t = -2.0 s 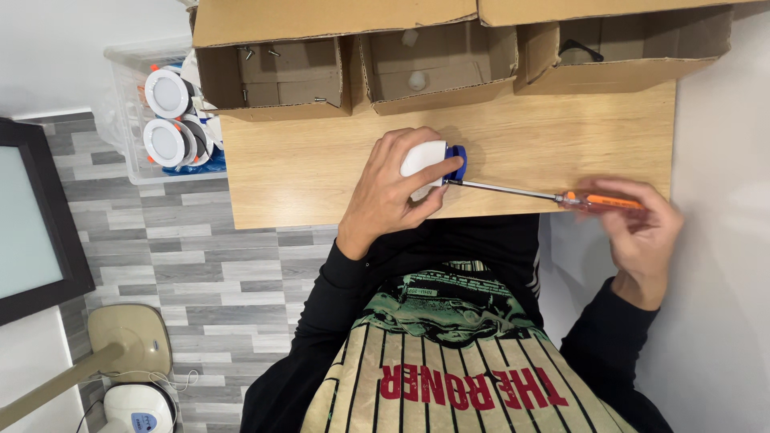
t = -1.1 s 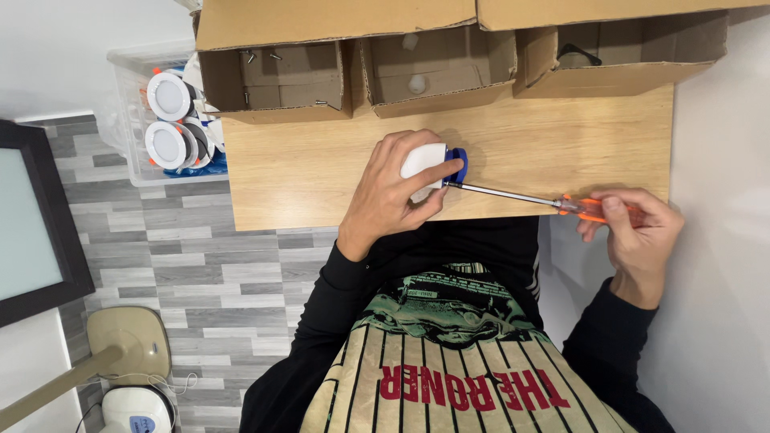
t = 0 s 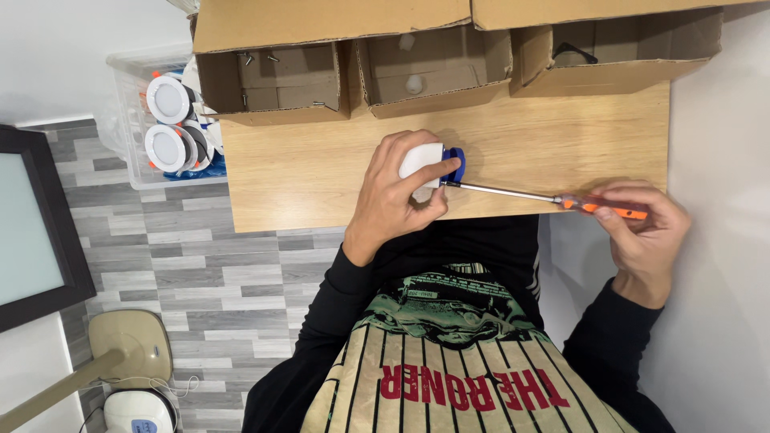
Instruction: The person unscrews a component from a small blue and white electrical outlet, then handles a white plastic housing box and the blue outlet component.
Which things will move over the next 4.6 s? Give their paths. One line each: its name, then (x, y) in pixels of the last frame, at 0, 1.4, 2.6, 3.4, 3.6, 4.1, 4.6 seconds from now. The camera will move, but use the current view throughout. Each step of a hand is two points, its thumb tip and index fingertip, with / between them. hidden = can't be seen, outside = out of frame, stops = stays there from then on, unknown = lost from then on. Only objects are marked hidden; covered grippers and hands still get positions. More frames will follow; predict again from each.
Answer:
orange-handled screwdriver: (555, 200) (566, 199) (573, 189) (576, 192) (572, 190) (565, 191) (561, 193)
left hand: (440, 181)/(455, 162) (453, 179)/(450, 160) (441, 187)/(419, 143) (461, 186)/(440, 173) (461, 188)/(442, 173) (460, 187)/(455, 168) (458, 186)/(460, 167)
right hand: (596, 206)/(609, 197) (616, 217)/(640, 213) (635, 212)/(648, 196) (653, 196)/(652, 191) (647, 196)/(647, 190) (640, 194)/(641, 188) (631, 187)/(622, 201)

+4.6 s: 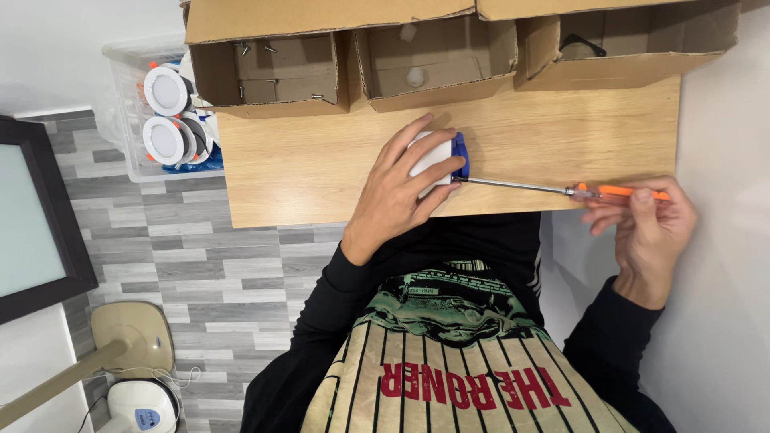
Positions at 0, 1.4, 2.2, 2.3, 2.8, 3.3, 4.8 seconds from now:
right hand: (639, 184)/(628, 199) (612, 216)/(616, 199) (625, 209)/(610, 181) (624, 185)/(602, 185) (606, 210)/(624, 201) (613, 198)/(607, 195) (610, 200)/(608, 195)

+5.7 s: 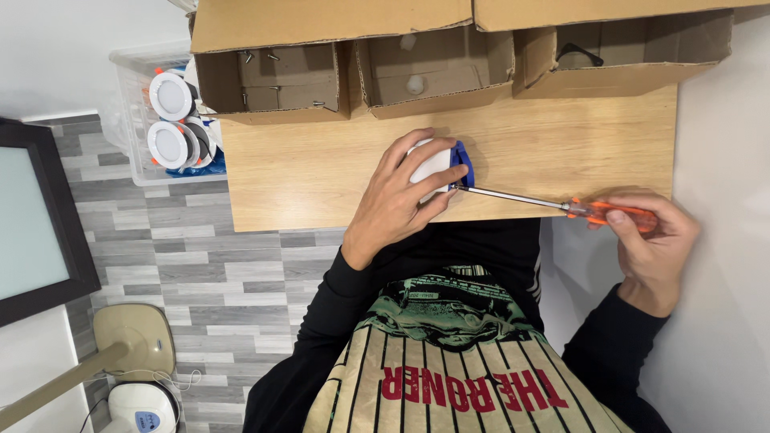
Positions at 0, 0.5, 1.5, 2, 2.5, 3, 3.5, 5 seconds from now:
orange-handled screwdriver: (563, 206) (563, 200) (566, 202) (575, 208) (583, 213) (574, 162) (546, 161) (541, 164)
blue and black outlet socket: (463, 164) (463, 164) (462, 165) (461, 165) (462, 168) (463, 170) (463, 173) (487, 250)
small silver screw: (455, 186) (455, 186) (453, 187) (456, 187) (464, 191) (273, 96) hidden hidden
thin black rubber gasket: hidden hidden hidden hidden (452, 168) (453, 171) (455, 178) (508, 249)
left hand: (455, 187)/(465, 170) (451, 187)/(464, 172) (448, 186)/(463, 174) (456, 187)/(462, 173) (462, 191)/(460, 187) (276, 95)/(270, 109) (470, 200)/(465, 147) (498, 294)/(511, 255)
right hand: (609, 209)/(612, 201) (599, 221)/(621, 204) (599, 218)/(616, 211) (615, 228)/(641, 238) (623, 232)/(652, 246) (606, 185)/(630, 194) (575, 178)/(588, 175) (502, 228)/(504, 221)

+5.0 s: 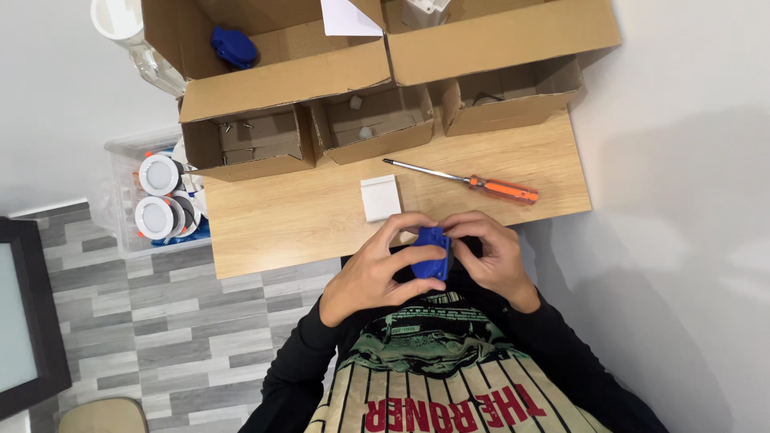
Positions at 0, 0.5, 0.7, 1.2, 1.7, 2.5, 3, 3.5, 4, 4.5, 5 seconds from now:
orange-handled screwdriver: (464, 180) (464, 180) (464, 180) (458, 178) (461, 172) (497, 51) (472, 61) (460, 62) (447, 75) (457, 87) (461, 70)
blue and black outlet socket: (432, 254) (352, 214) (285, 214) (141, 269) outside (155, 50) (194, 48) (225, 58) (234, 58) (219, 79) (215, 72)
thin black rubber gasket: (449, 250) (472, 202) (518, 127) hidden hidden hidden hidden hidden hidden hidden hidden
left hand: (445, 288)/(447, 251) (362, 253)/(345, 208) (284, 270)/(255, 201) (51, 327)/(117, 280) outside/(6, 148) (98, 47)/(185, 1) (144, 31)/(228, 1) (179, 26)/(255, 14) (194, 19)/(272, 21) (166, 53)/(258, 35) (158, 57)/(256, 20)
right hand: (446, 238)/(446, 231) (492, 203)/(498, 202) (541, 133)/(546, 134) (439, 190)/(440, 170) (452, 176)/(431, 163) (474, 28)/(448, 47) (445, 37)/(420, 62) (479, 31)/(407, 80) (432, 70)/(393, 68) (491, 68)/(401, 82) (490, 34)/(404, 73)

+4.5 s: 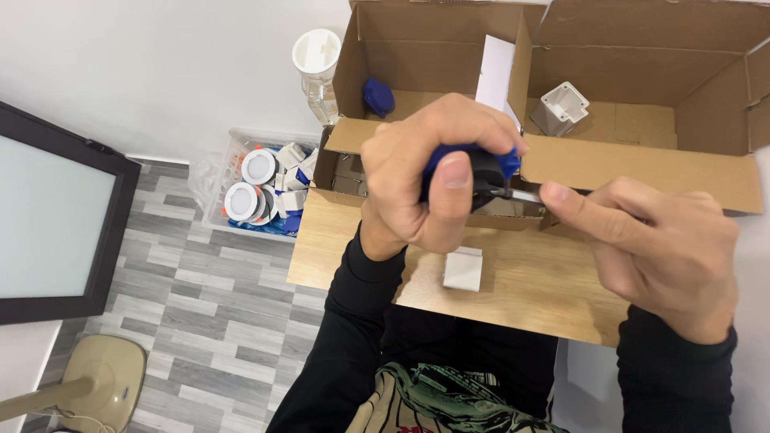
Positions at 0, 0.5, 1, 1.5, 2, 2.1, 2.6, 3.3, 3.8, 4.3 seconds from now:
orange-handled screwdriver: (608, 209) (623, 200) (625, 190) (603, 195) (618, 185) (617, 189) (626, 176) (609, 186) (575, 221) (597, 179)
blue and black outlet socket: (474, 174) (476, 170) (478, 158) (480, 146) (492, 141) (494, 146) (478, 141) (473, 153) (458, 168) (470, 146)
left hand: (459, 153)/(502, 145) (459, 158)/(508, 135) (463, 133)/(505, 128) (469, 110)/(500, 122) (479, 108)/(517, 110) (485, 116)/(522, 116) (475, 99)/(504, 114) (457, 115)/(501, 131) (456, 182)/(500, 155) (464, 106)/(491, 123)
right hand: (641, 200)/(555, 188) (654, 174)/(569, 186) (641, 159)/(572, 174) (567, 181)/(554, 155) (589, 156)/(563, 150) (599, 156)/(565, 154) (651, 171)/(545, 153) (594, 149)/(547, 165) (533, 218)/(515, 194) (570, 143)/(540, 155)

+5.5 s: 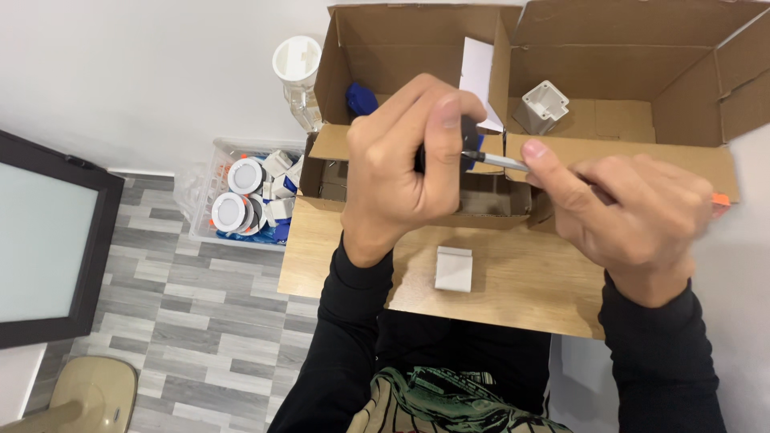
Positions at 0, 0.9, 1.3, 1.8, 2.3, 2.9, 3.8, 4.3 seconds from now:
orange-handled screwdriver: (592, 182) (596, 195) (608, 190) (619, 191) (571, 192) (588, 209) (576, 199) (612, 184)
blue and black outlet socket: (455, 144) (462, 163) (462, 149) (465, 150) (457, 131) (468, 154) (448, 149) (466, 112)
left hand: (443, 99)/(479, 118) (438, 124)/(486, 137) (440, 106)/(485, 124) (445, 106)/(488, 127) (448, 91)/(471, 115) (459, 129)/(484, 127) (458, 116)/(470, 127) (487, 149)/(486, 71)
right hand: (546, 147)/(532, 148) (545, 175)/(534, 165) (546, 168)/(544, 155) (583, 160)/(544, 158) (524, 181)/(509, 153) (535, 199)/(516, 173) (520, 196)/(505, 162) (556, 163)/(563, 145)

